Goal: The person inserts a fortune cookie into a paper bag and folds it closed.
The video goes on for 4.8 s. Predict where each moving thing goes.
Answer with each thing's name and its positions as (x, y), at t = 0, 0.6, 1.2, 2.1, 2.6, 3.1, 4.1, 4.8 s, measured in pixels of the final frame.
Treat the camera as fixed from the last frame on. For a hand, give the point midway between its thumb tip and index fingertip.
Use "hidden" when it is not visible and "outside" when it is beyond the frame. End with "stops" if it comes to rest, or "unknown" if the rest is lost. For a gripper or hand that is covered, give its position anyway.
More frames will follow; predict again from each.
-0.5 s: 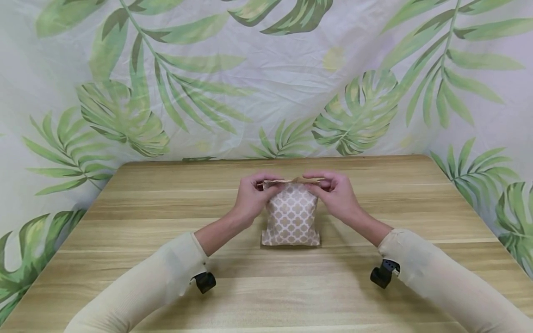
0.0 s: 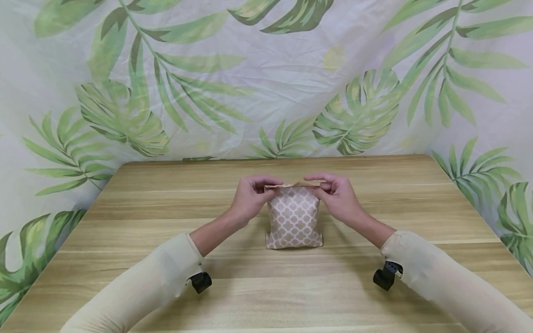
left hand: (271, 186) (269, 190) (271, 191) (281, 193) (288, 193) (286, 191) (270, 192) (293, 193)

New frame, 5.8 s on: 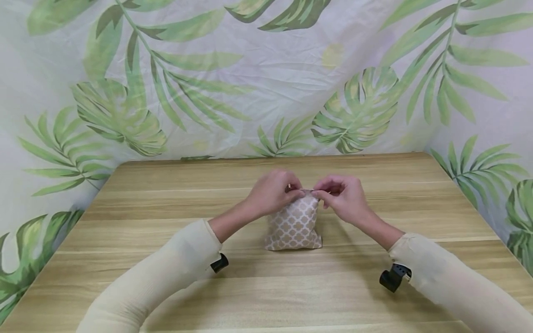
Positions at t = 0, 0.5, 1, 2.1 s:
left hand: (293, 194) (276, 194) (270, 193) (268, 199)

